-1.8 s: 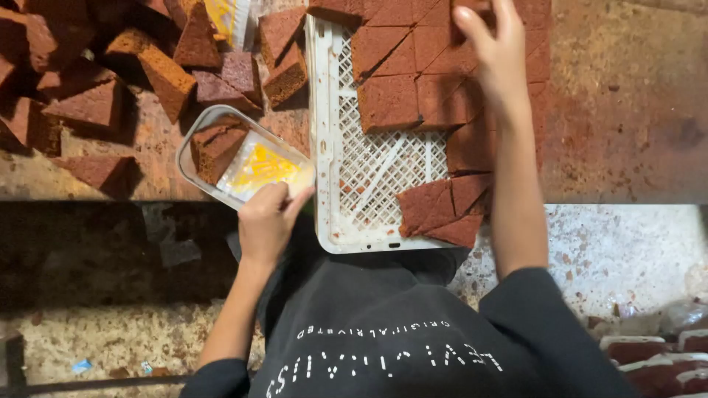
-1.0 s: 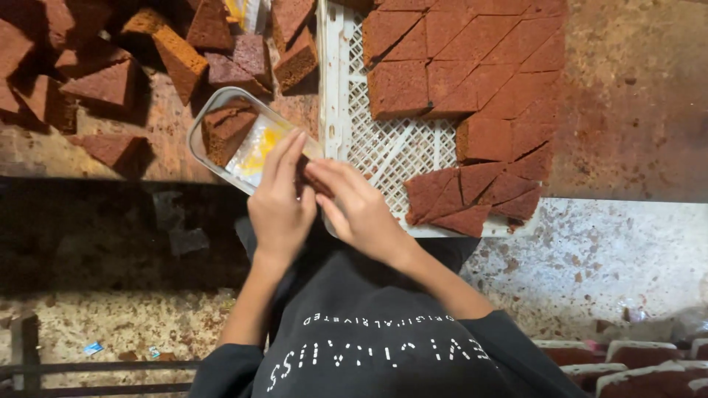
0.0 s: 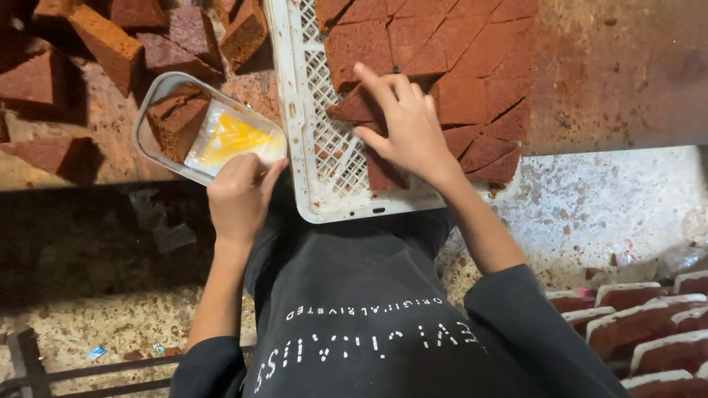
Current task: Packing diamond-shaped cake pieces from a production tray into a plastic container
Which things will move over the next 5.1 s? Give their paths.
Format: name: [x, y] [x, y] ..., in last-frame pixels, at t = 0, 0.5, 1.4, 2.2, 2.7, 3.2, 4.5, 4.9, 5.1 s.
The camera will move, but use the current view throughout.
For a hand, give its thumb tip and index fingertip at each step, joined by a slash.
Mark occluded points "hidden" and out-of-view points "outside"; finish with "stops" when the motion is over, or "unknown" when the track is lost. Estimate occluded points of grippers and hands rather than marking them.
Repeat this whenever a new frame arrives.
triangular brown cake piece: [356, 107] [385, 73] [306, 184] hidden hidden hidden hidden hidden hidden
triangular brown cake piece: [419, 172] [419, 172] [419, 172] [419, 172] [400, 127] [359, 143] hidden hidden hidden
triangular brown cake piece: [384, 176] [384, 176] [384, 176] [384, 176] [384, 176] [384, 176] [384, 176] [395, 141] [390, 144]
left hand: [284, 161]/[258, 183] [246, 154]/[235, 164] [307, 151]/[299, 118] [274, 153]/[259, 134] [301, 170]/[276, 147] [249, 145]/[245, 156] [274, 156]/[272, 149] [286, 153]/[257, 176] [278, 149]/[265, 159]
right hand: [354, 131]/[359, 67] [401, 80]/[427, 68] [312, 185]/[301, 153] [477, 66]/[489, 15] [398, 151]/[407, 112] [357, 145]/[370, 127] [440, 73]/[498, 6] [379, 149]/[422, 120] [370, 161]/[403, 134]

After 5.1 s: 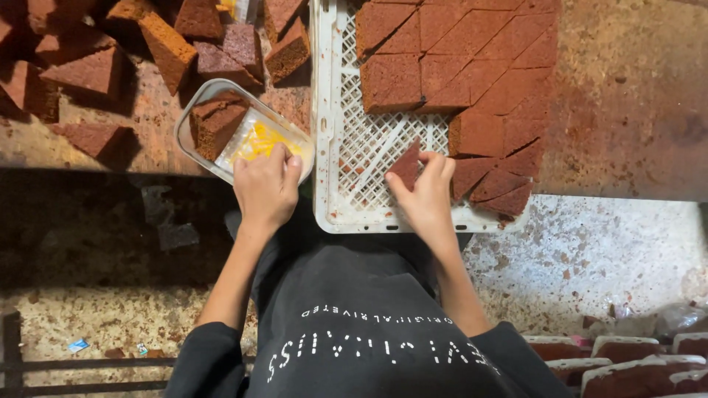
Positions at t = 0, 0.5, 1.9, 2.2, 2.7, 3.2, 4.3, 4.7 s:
triangular brown cake piece: [407, 166] [402, 152] [341, 161] hidden hidden hidden hidden hidden
triangular brown cake piece: [470, 174] [470, 174] [470, 174] [470, 174] [454, 165] [362, 144] hidden hidden
triangular brown cake piece: [468, 125] [468, 125] [468, 125] [468, 125] [468, 125] [468, 125] [468, 125] [488, 123]
clear plastic wrapper: hidden [266, 148] [360, 183] hidden hidden hidden hidden hidden
left hand: [302, 159]/[287, 167] [306, 171]/[295, 175] [354, 222]/[377, 198] [262, 162]/[258, 183] [307, 161]/[270, 180] [286, 165]/[287, 155] [302, 171]/[291, 170] [296, 161]/[284, 168]
right hand: [386, 180]/[419, 158] [385, 159]/[411, 143] [357, 170]/[353, 151] [477, 127]/[487, 114] [437, 163]/[476, 146] [385, 159]/[383, 130] [466, 114]/[490, 85] [470, 139]/[484, 132]

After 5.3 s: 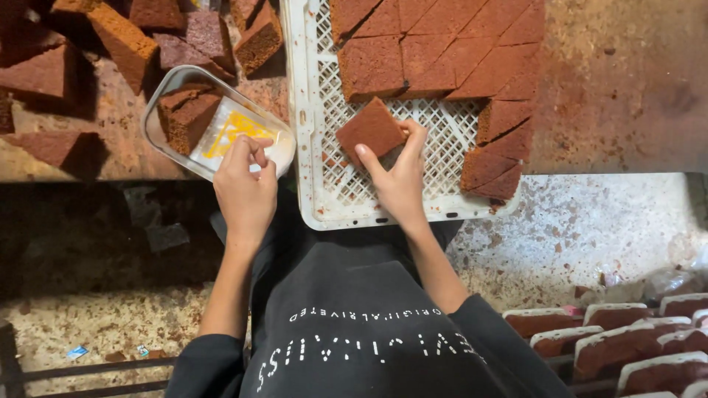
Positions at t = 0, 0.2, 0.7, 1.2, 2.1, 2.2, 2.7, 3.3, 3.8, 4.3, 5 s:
triangular brown cake piece: [379, 135] [382, 138] [452, 103] [499, 87] [375, 188] [352, 163] hidden hidden hidden hidden hidden
triangular brown cake piece: [363, 126] [365, 129] [431, 106] [425, 140] [425, 140] [425, 140] [425, 140] [401, 131] [346, 184] [352, 194] [340, 164]
clear plastic wrapper: hidden hidden hidden [254, 146] [370, 187] [368, 187] hidden hidden hidden hidden hidden
clear plastic wrapper: hidden hidden hidden hidden hidden hidden hidden hidden hidden [246, 142] [365, 179]
left hand: [265, 162]/[258, 166] [262, 163]/[272, 159] [275, 172]/[289, 140] [307, 165]/[320, 138] [381, 239]/[400, 213] [384, 241]/[416, 222] [289, 167]/[267, 180] [262, 165]/[262, 161] [281, 168]/[289, 146] [286, 166]/[293, 138] [375, 233]/[405, 211]
right hand: [354, 149]/[396, 124] [375, 134]/[396, 111] [425, 102]/[473, 83] [496, 94]/[494, 100] [363, 191]/[356, 165] [363, 180]/[356, 146] [454, 110]/[504, 69] [401, 150]/[402, 123] [367, 160]/[378, 150] [345, 210]/[372, 187] [373, 171]/[366, 143]

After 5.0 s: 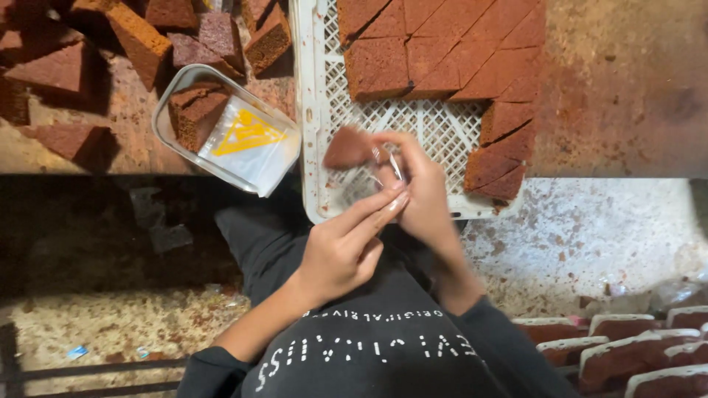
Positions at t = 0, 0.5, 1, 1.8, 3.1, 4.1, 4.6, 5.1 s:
triangular brown cake piece: [488, 167] [491, 168] [408, 144] [410, 144] [338, 168] hidden hidden hidden
triangular brown cake piece: [503, 186] [508, 182] [395, 133] [382, 135] [385, 129] [358, 144] [310, 142] [310, 149]
clear plastic wrapper: hidden hidden hidden [253, 136] [372, 195] hidden hidden hidden
clear plastic wrapper: hidden hidden hidden hidden hidden hidden [245, 134] [299, 146]
left hand: [380, 225]/[410, 202] [291, 166]/[283, 166] [290, 137]/[275, 158] [296, 145]/[270, 172] [367, 227]/[393, 200] [277, 162]/[274, 162] [278, 170]/[288, 130] [284, 168]/[295, 103]
right hand: [378, 165]/[372, 136] [470, 171]/[541, 163] [376, 161]/[422, 121] [392, 152]/[428, 134] [360, 179]/[346, 165] [353, 158]/[371, 137] [311, 168]/[315, 140] [332, 178]/[322, 160]

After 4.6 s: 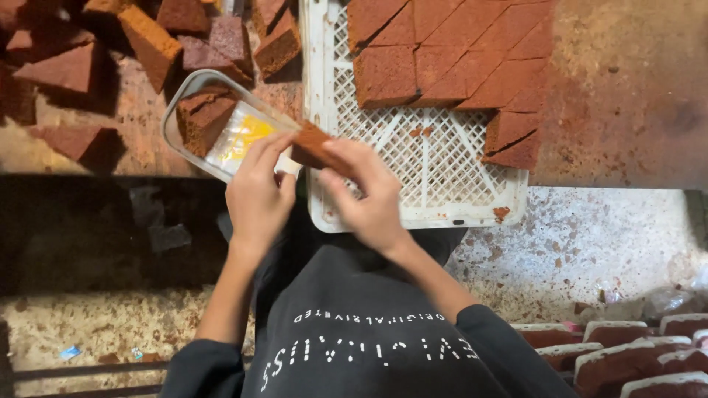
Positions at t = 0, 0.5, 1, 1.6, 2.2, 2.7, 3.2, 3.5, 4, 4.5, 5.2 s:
triangular brown cake piece: [319, 148] [318, 156] [323, 205] hidden hidden hidden hidden hidden hidden hidden hidden
triangular brown cake piece: [434, 65] [434, 65] [434, 65] [434, 65] [427, 110] [321, 174] [386, 178] hidden hidden hidden hidden
triangular brown cake piece: [449, 85] [449, 85] [449, 85] [446, 102] [444, 118] [428, 149] [428, 149] [428, 149] [422, 147] [392, 131] [332, 165]
clear plastic wrapper: [252, 138] [307, 152] [351, 189] hidden hidden hidden hidden hidden hidden hidden hidden
clear plastic wrapper: hidden hidden hidden hidden [262, 138] [311, 168] [381, 187] hidden hidden hidden hidden
clear plastic wrapper: hidden hidden hidden hidden hidden hidden hidden hidden hidden [256, 141] [353, 185]
left hand: [283, 175]/[295, 135] [291, 174]/[305, 110] [379, 239]/[408, 211] [301, 165]/[288, 172] [275, 170]/[271, 163] [288, 171]/[302, 115] [366, 225]/[382, 207] [296, 167]/[288, 173] [299, 167]/[288, 171] [274, 172]/[270, 173] [373, 223]/[402, 197]
right hand: [319, 174]/[323, 146] [339, 185]/[330, 167] [345, 197]/[339, 164] [435, 89]/[437, 47] [414, 128]/[441, 111] [339, 207]/[324, 171] [395, 179]/[369, 157] [437, 116]/[465, 83] [430, 145]/[446, 108] [417, 137]/[427, 123] [355, 164]/[351, 140]

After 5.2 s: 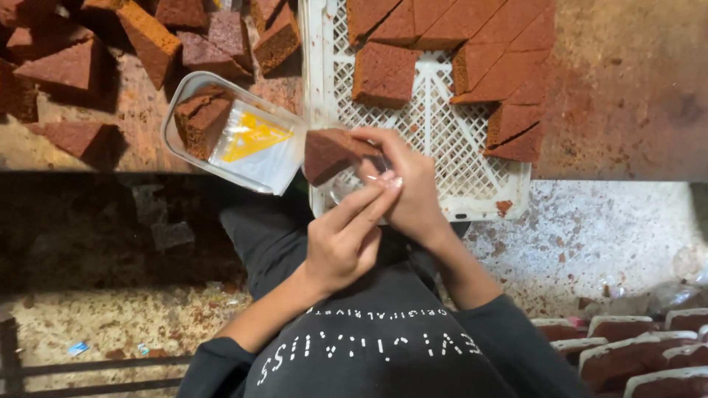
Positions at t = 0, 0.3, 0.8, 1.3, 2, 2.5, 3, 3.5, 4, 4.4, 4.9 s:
triangular brown cake piece: [531, 70] [531, 67] [532, 66] [528, 61] [320, 151] [359, 126] hidden hidden hidden hidden hidden
triangular brown cake piece: [537, 91] [536, 92] [536, 94] [536, 95] [435, 208] [435, 208] [435, 208] [396, 156] [333, 153] [322, 153] hidden
triangular brown cake piece: hidden hidden hidden [501, 110] [438, 129] stops
clear plastic wrapper: [354, 177] [432, 59] hidden hidden hidden hidden hidden hidden hidden hidden hidden
clear plastic wrapper: hidden hidden hidden [255, 137] [310, 149] [380, 160] hidden hidden hidden hidden hidden
clear plastic wrapper: hidden hidden hidden hidden hidden hidden hidden hidden [256, 138] [318, 144] hidden
left hand: [374, 214]/[403, 188] [325, 186]/[334, 174] [293, 149]/[269, 180] [280, 168]/[297, 151] [297, 150]/[307, 106] [391, 220]/[422, 196] [307, 160]/[288, 171] [308, 153]/[275, 179] [276, 168]/[291, 155] [314, 176]/[330, 143] [304, 153]/[298, 140]
right hand: [356, 156]/[351, 131] [483, 110]/[460, 80] [515, 64]/[546, 62] [509, 75]/[547, 42] [337, 184]/[326, 165] [390, 145]/[396, 107] [426, 179]/[451, 121] [404, 157]/[406, 138] [352, 175]/[360, 138] [347, 177]/[348, 146] [513, 84]/[587, 35]

